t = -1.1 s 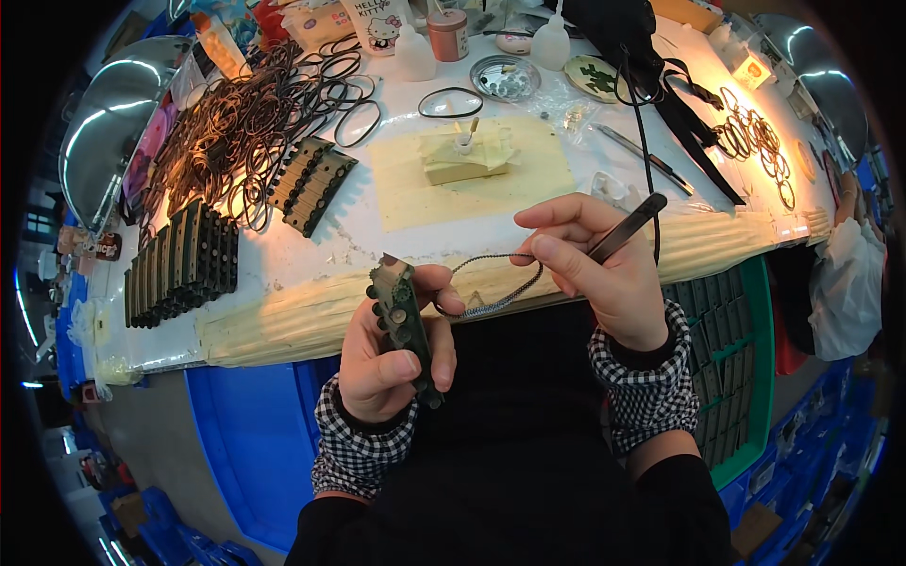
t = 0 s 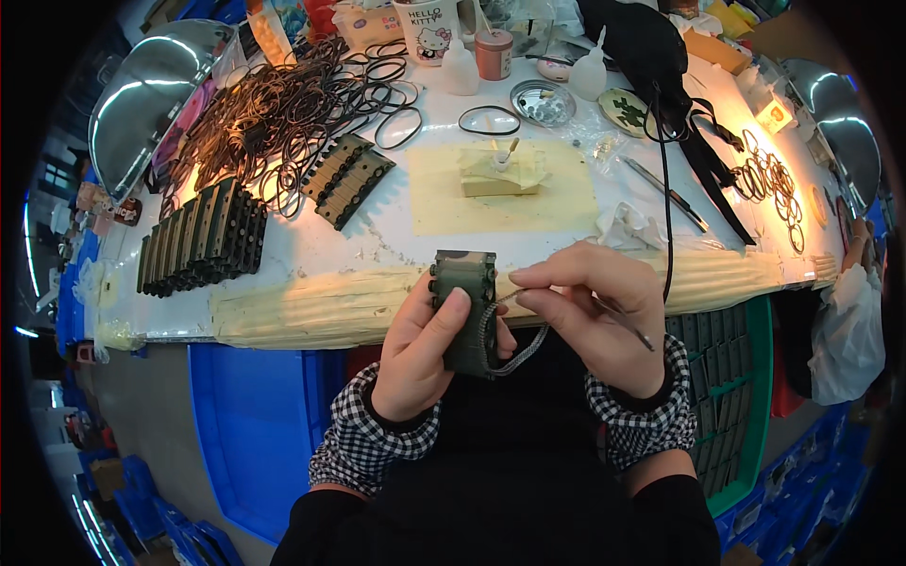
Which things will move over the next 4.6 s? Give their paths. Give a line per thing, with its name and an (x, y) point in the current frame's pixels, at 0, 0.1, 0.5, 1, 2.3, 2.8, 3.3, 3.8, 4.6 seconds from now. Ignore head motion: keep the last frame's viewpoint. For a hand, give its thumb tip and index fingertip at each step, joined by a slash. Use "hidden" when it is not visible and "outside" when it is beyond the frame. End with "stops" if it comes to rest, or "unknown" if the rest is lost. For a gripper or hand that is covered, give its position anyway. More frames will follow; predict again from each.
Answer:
camouflage toy tank hull: (469, 311) (474, 316) (480, 307) (464, 301) (453, 308) (455, 311) (441, 308) (446, 302) (428, 305)
black rubber track loop: (512, 337) (504, 316) (507, 319) (486, 306) (452, 303) (457, 306) (473, 318) (479, 307) (449, 310)
metal tweezers: (617, 317) (601, 293) (591, 288) (546, 297) (523, 352) (506, 389) (568, 361) (548, 327) (469, 401)
left hand: (449, 295)/(479, 266) (461, 305)/(486, 271) (474, 309)/(497, 278) (463, 301)/(479, 270) (429, 297)/(458, 259) (433, 298)/(465, 268) (460, 312)/(471, 272) (471, 308)/(463, 275) (423, 304)/(456, 291)
right hand: (528, 294)/(523, 277) (522, 281)/(520, 265) (527, 285)/(524, 278) (511, 292)/(518, 278) (486, 306)/(477, 278) (493, 334)/(480, 292) (497, 314)/(499, 296) (482, 315)/(500, 325) (447, 339)/(458, 340)

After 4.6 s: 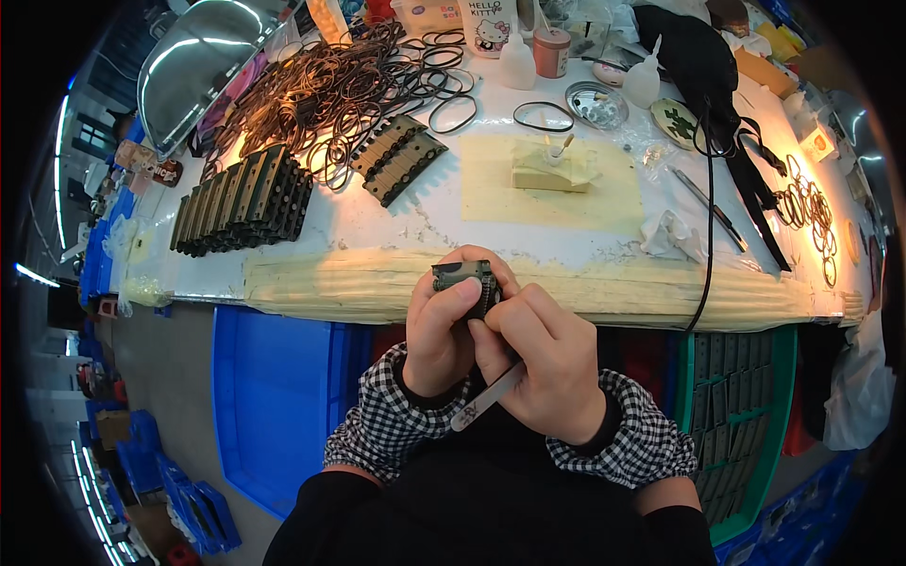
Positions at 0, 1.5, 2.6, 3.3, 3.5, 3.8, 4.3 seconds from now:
black rubber track loop: (490, 294) (473, 300) (474, 292) (471, 294) (472, 300) stops
metal tweezers: (498, 389) (503, 397) (532, 405) (534, 419) (524, 424) (515, 390) (497, 400)
left hand: (465, 285)/(499, 278) (435, 263)/(468, 269) (420, 251)/(456, 255) (417, 256)/(457, 267) (424, 257)/(461, 270) (453, 280)/(482, 275) (450, 287)/(484, 286)
right hand: (484, 324)/(496, 326) (469, 358)/(495, 347) (500, 345)/(513, 332) (509, 359)/(506, 342) (497, 369)/(501, 351) (477, 336)/(496, 325) (478, 345)/(488, 344)

